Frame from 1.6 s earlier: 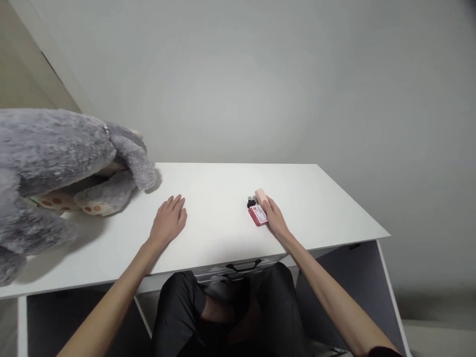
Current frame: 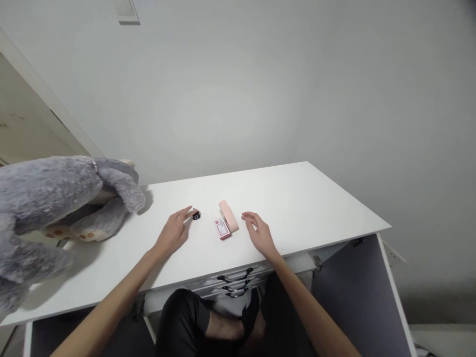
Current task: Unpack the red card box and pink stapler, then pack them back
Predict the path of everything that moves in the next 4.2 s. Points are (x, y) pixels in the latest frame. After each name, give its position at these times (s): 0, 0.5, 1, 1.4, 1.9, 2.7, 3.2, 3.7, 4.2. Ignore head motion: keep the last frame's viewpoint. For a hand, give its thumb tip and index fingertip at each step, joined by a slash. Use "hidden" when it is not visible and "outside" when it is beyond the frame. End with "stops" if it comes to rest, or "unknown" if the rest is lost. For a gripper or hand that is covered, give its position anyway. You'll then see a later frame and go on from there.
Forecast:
black binder clips: (196, 214) (170, 216) stops
small red and white box: (222, 227) (222, 227) (222, 227) (213, 230) (159, 236) (153, 233) (154, 235) (146, 246) (146, 251)
small red and white box: hidden hidden hidden hidden hidden (157, 238) (165, 231) stops
left hand: (185, 226)/(193, 208) (165, 226)/(168, 210) (227, 241)/(211, 211) (218, 240)/(202, 216) (164, 245)/(143, 226) (162, 243)/(141, 223) (162, 242)/(140, 222) (156, 250)/(133, 229) (162, 253)/(152, 234)

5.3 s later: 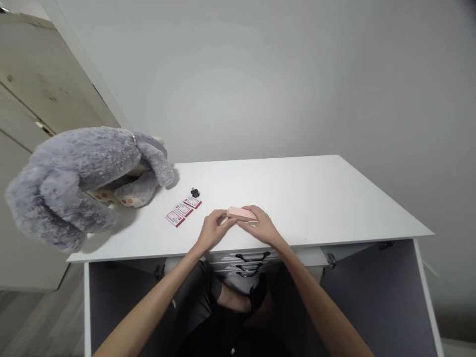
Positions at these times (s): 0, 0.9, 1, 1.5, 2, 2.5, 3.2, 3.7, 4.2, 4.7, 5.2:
pink stapler: (241, 214) (246, 215) (247, 215) (248, 216) (248, 215) (246, 216) (242, 222) (238, 220) (222, 201) (201, 189) (201, 189)
left hand: (236, 219)/(234, 215) (252, 225)/(249, 223) (253, 225)/(250, 223) (249, 225)/(249, 217) (248, 227)/(251, 224) (248, 226)/(250, 223) (211, 211)/(209, 218) (199, 221)/(192, 230) (194, 222)/(189, 232) stops
right hand: (239, 222)/(240, 212) (247, 216)/(245, 210) (248, 215)/(246, 210) (250, 215)/(247, 210) (248, 217)/(246, 212) (247, 219)/(244, 215) (244, 222)/(243, 216) (240, 224)/(240, 216) (228, 207)/(228, 192) (207, 196)/(208, 183) (206, 197)/(213, 184)

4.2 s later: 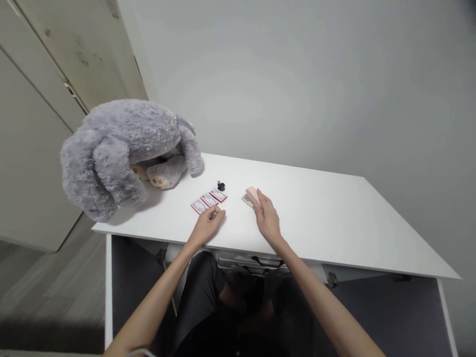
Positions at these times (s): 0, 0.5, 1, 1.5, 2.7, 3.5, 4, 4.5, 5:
pink stapler: (252, 196) (230, 180) (231, 181) stops
small red and white box: (199, 206) (199, 206) (199, 206) (200, 207) (204, 210) (251, 220) (251, 217) (253, 214) (255, 212)
left hand: (226, 211)/(219, 220) (225, 213)/(219, 221) (226, 212)/(219, 220) (210, 213)/(199, 209) (214, 217)/(198, 204) (254, 230)/(244, 208) (255, 226)/(249, 212) (242, 205)/(246, 202) (259, 215)/(257, 196)
right hand: (257, 204)/(258, 189) (234, 189)/(236, 175) (234, 190)/(242, 178) (251, 221)/(259, 203) (255, 222)/(251, 216) (262, 215)/(260, 212) (264, 214)/(261, 214) (266, 212)/(262, 213) (267, 211)/(261, 214)

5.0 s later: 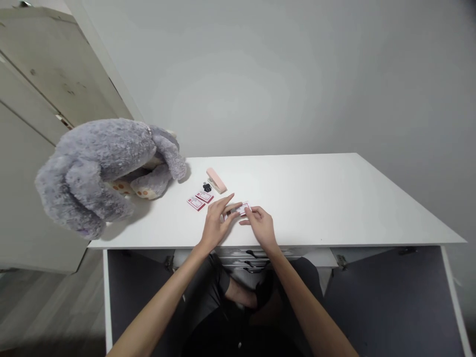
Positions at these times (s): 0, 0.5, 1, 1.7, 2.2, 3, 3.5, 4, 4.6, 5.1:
small red and white box: (240, 209) (239, 209) (239, 209) (238, 212) (238, 211) (237, 214) (236, 216) (201, 213) (188, 212) (187, 213)
left hand: (239, 213)/(234, 194) (236, 213)/(231, 194) (226, 209)/(229, 206) (228, 210)/(229, 210) (227, 210)/(229, 209) (232, 214)/(228, 209) (235, 218)/(230, 210) (192, 210)/(195, 208) (179, 207)/(179, 205) (178, 210)/(173, 215)

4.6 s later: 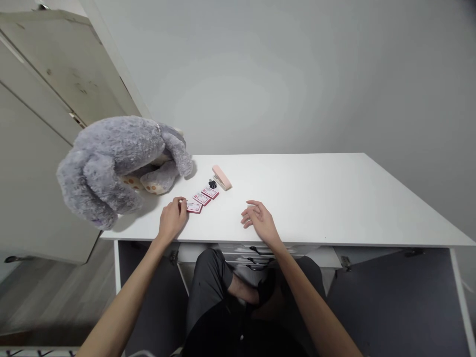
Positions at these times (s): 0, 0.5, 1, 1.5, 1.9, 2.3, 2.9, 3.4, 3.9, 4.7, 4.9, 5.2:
pink stapler: (222, 178) (222, 178) (222, 178) (222, 178) (222, 178) (222, 178) (222, 178) (222, 178) (221, 179) (238, 208) (239, 213) (240, 213)
left hand: (185, 202)/(185, 200) (185, 204)/(180, 209) (227, 221)/(212, 226) (223, 217)/(208, 224) (221, 218)/(208, 224) (220, 218)/(206, 224) (219, 219)/(205, 225) (218, 221)/(205, 227) (217, 223)/(205, 229) (220, 215)/(216, 218) (227, 216)/(227, 214) (233, 217)/(228, 222)
right hand: (248, 208)/(247, 204) (247, 209)/(245, 207) (244, 217)/(256, 223) (245, 220)/(258, 224) (245, 219)/(259, 223) (245, 218)/(259, 223) (243, 218)/(258, 224) (235, 211)/(241, 214) (222, 186)/(230, 182) (249, 212)/(248, 207) (251, 215)/(248, 208) (249, 216)/(247, 211)

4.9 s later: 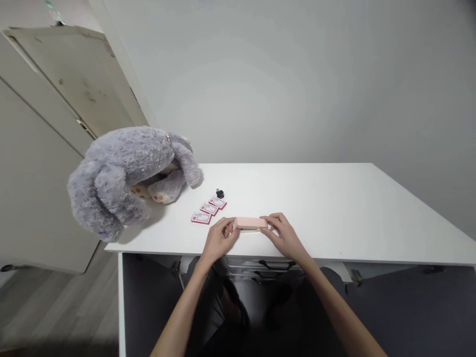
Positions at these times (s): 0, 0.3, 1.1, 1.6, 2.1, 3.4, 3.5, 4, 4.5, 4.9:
pink stapler: (251, 224) (252, 224) (263, 226) (265, 226) (266, 223) (275, 226) stops
left hand: (239, 228)/(239, 225) (245, 229)/(240, 234) (258, 232)/(248, 239) (263, 231)/(255, 238) (268, 235)/(262, 229) (259, 229)/(253, 221) (259, 228)/(252, 219) (231, 219)/(224, 211) (209, 221)/(192, 210) (212, 229)/(191, 214)
right hand: (264, 227)/(260, 219) (262, 228)/(259, 222) (260, 232)/(260, 225) (263, 230)/(262, 223) (269, 224)/(266, 216) (298, 229)/(299, 224) (298, 230)/(298, 224) (301, 229)/(301, 220) (308, 226)/(307, 221) (270, 249)/(268, 253)

